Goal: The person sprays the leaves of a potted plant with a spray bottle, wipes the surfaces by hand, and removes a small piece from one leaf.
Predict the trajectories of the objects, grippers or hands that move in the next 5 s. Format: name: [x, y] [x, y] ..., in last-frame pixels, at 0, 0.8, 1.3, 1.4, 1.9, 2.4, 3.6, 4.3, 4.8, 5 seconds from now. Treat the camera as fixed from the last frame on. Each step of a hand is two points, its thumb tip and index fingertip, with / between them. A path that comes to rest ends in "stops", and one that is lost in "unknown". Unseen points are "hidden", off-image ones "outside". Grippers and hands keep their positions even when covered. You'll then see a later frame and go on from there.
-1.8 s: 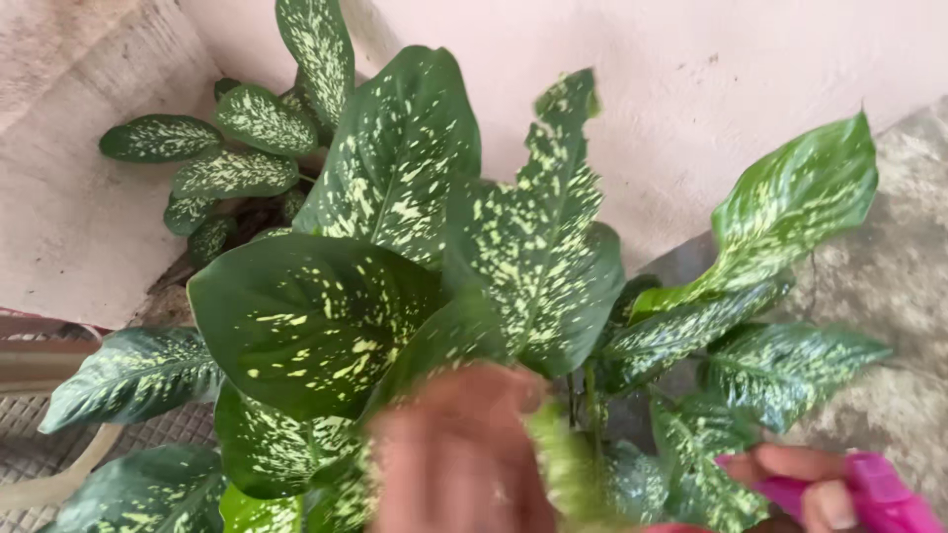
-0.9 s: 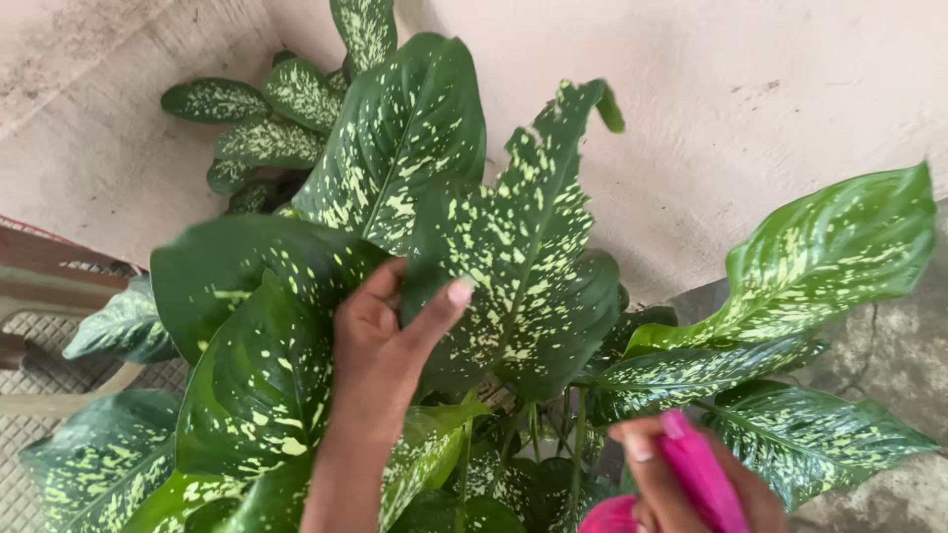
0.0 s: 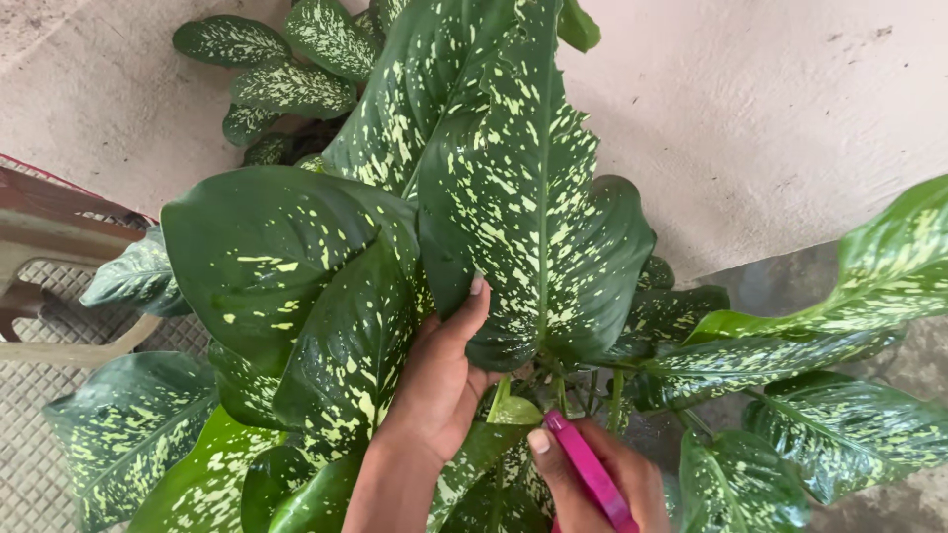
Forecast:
pink spray bottle: [588, 474] [600, 461] [629, 454] [629, 455] [630, 463] [589, 462] [599, 454] [626, 454] [649, 455] [652, 452]
torn variegated leaf: [530, 215] [532, 214] [529, 206] [526, 206] [536, 208] [564, 230] [578, 239] [581, 240] [570, 234] [586, 229]
left hand: [477, 283]/[501, 279] [461, 274]/[496, 264] [457, 272]/[490, 263] [453, 274]/[482, 260] [455, 280]/[476, 270] [449, 272]/[500, 270] [490, 274]/[501, 267] [516, 268]/[513, 240] [518, 271]/[508, 238] [535, 311]/[497, 229]
right hand: [533, 433]/[548, 432] [547, 413]/[558, 427] [583, 401]/[588, 426] [588, 407]/[590, 418] [586, 420]/[593, 416] [536, 419]/[553, 407] [548, 411]/[557, 411] [578, 411]/[586, 408] [610, 409]/[607, 410] [608, 405]/[608, 403]

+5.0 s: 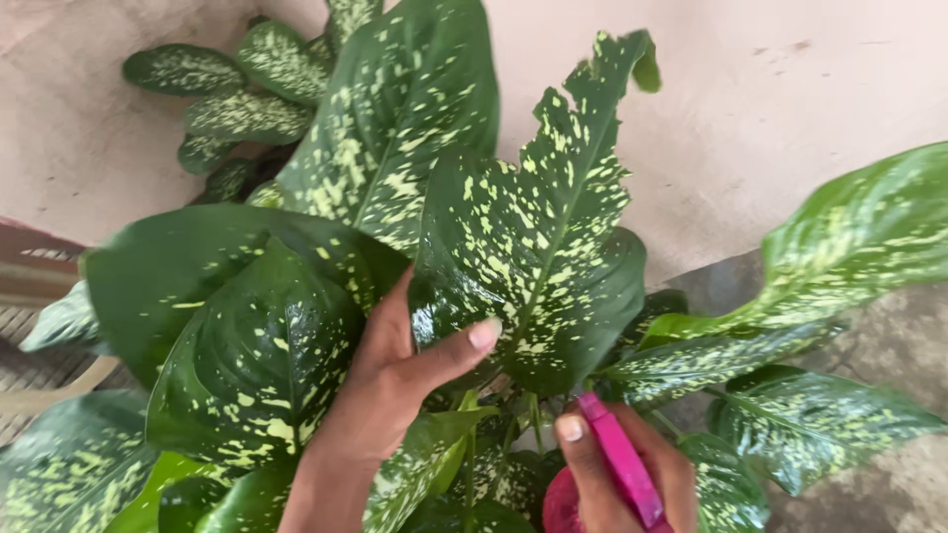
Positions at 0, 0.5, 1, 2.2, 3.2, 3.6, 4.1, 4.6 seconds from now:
pink spray bottle: [612, 465] [655, 478] [669, 487] [643, 484] [617, 432] [613, 422] [620, 426] [609, 424]
torn variegated leaf: [536, 252] [534, 261] [524, 266] [514, 218] [536, 280] [530, 278] [531, 280] [540, 265]
left hand: [491, 333]/[454, 253] [505, 345]/[483, 303] [499, 341]/[483, 308] [740, 230]/[785, 182] [574, 289]/[608, 298] [577, 289]/[614, 306] [579, 292]/[623, 302] [555, 281]/[569, 229]
right hand: [568, 422]/[570, 419] [617, 425]/[610, 446] [632, 436]/[623, 461] [592, 427]/[595, 408] [571, 372]/[566, 393] [566, 363]/[566, 393] [570, 358]/[567, 383] [558, 359]/[557, 387]

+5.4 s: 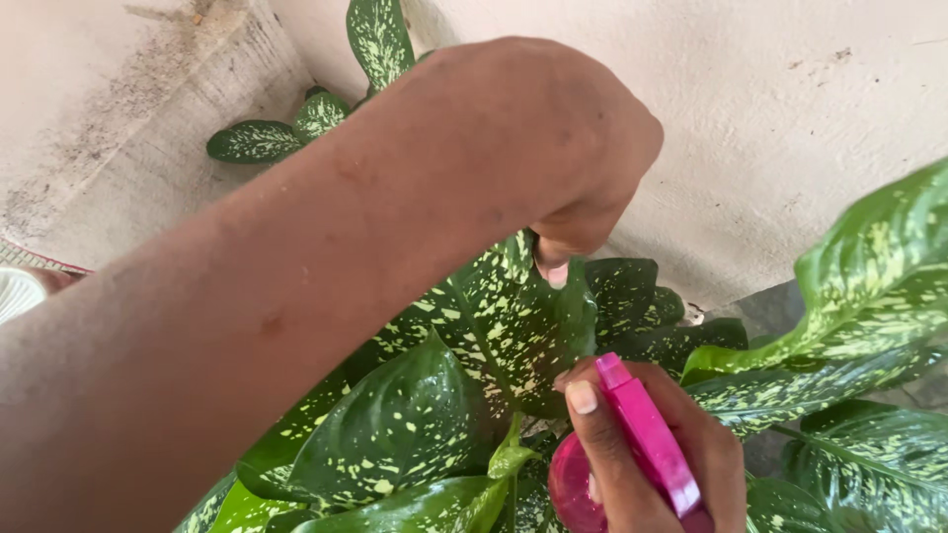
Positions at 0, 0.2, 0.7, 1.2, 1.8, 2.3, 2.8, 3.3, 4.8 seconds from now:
pink spray bottle: [640, 447] [630, 444] [648, 421] [625, 398] [609, 391] [606, 372] [607, 386] [635, 419] [639, 427]
torn variegated leaf: [504, 318] [482, 298] [458, 275] [443, 269] [452, 253] [454, 241] [462, 246] [481, 276] [530, 290]
left hand: [543, 277]/[539, 196] [573, 281]/[547, 214] [544, 272]/[581, 219] [522, 194]/[522, 206] [506, 205]/[480, 196] [473, 190]/[530, 139] [502, 180]/[520, 111] [512, 165]/[521, 58] [556, 223]/[533, 125]
right hand: [579, 387]/[578, 392] [561, 383]/[571, 398] [583, 347]/[581, 369] [551, 350]/[565, 356] [521, 327]/[538, 333] [527, 303]/[538, 327] [536, 319]/[550, 356] [573, 367]/[582, 392] [582, 366]/[594, 379]

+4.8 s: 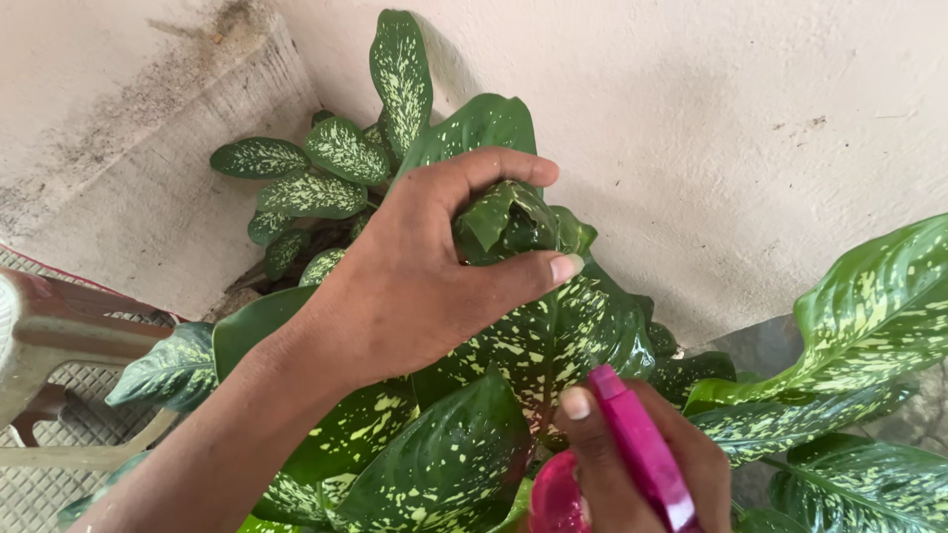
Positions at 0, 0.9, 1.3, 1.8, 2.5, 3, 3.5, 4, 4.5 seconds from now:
pink spray bottle: [630, 456] [620, 469] [609, 470] [619, 470] [625, 490] [608, 486] [610, 477] [604, 467] [608, 464]
torn variegated leaf: [551, 318] [531, 305] [568, 313] [563, 308] [546, 308] [560, 313] [552, 318] [563, 308] [561, 305]
left hand: [570, 261]/[547, 173] [484, 358]/[454, 231] [515, 388]/[514, 288] [493, 366]/[508, 338] [488, 359]/[513, 359] [493, 370]/[520, 349] [488, 359]/[494, 294] [492, 356]/[501, 263] [498, 359]/[508, 269]
right hand: [578, 395]/[587, 409] [559, 414]/[569, 427] [552, 424]/[562, 420] [586, 419]/[591, 403] [563, 441]/[574, 433] [547, 436]/[556, 439] [545, 442]/[555, 436] [531, 428]/[550, 425] [539, 422]/[553, 412]

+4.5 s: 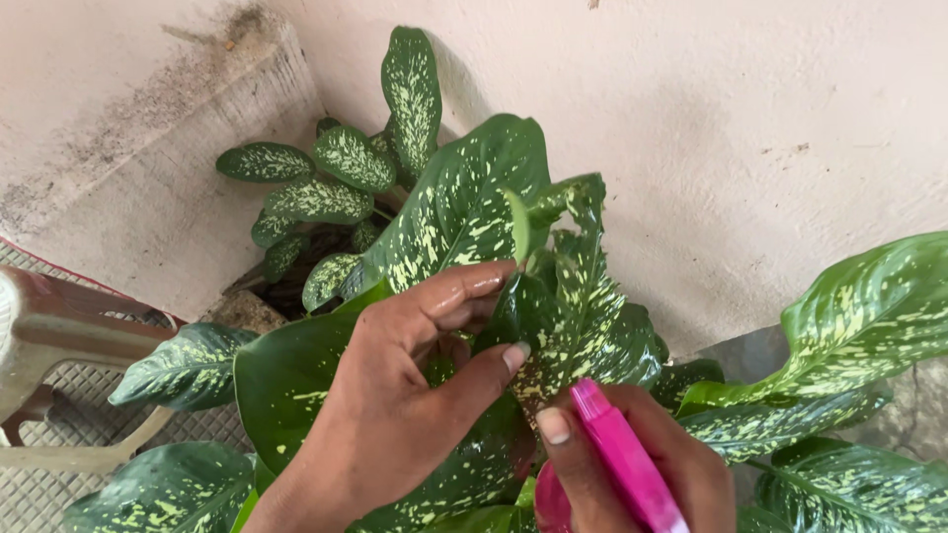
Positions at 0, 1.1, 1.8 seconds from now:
pink spray bottle: [616, 462] [594, 503] outside
torn variegated leaf: [578, 308] [556, 324] [546, 324]
left hand: [519, 358]/[527, 274] [506, 427]/[502, 422] [514, 448]/[507, 409]
right hand: [550, 422]/[562, 413] [541, 459]/[547, 462] [521, 509]/[534, 493]

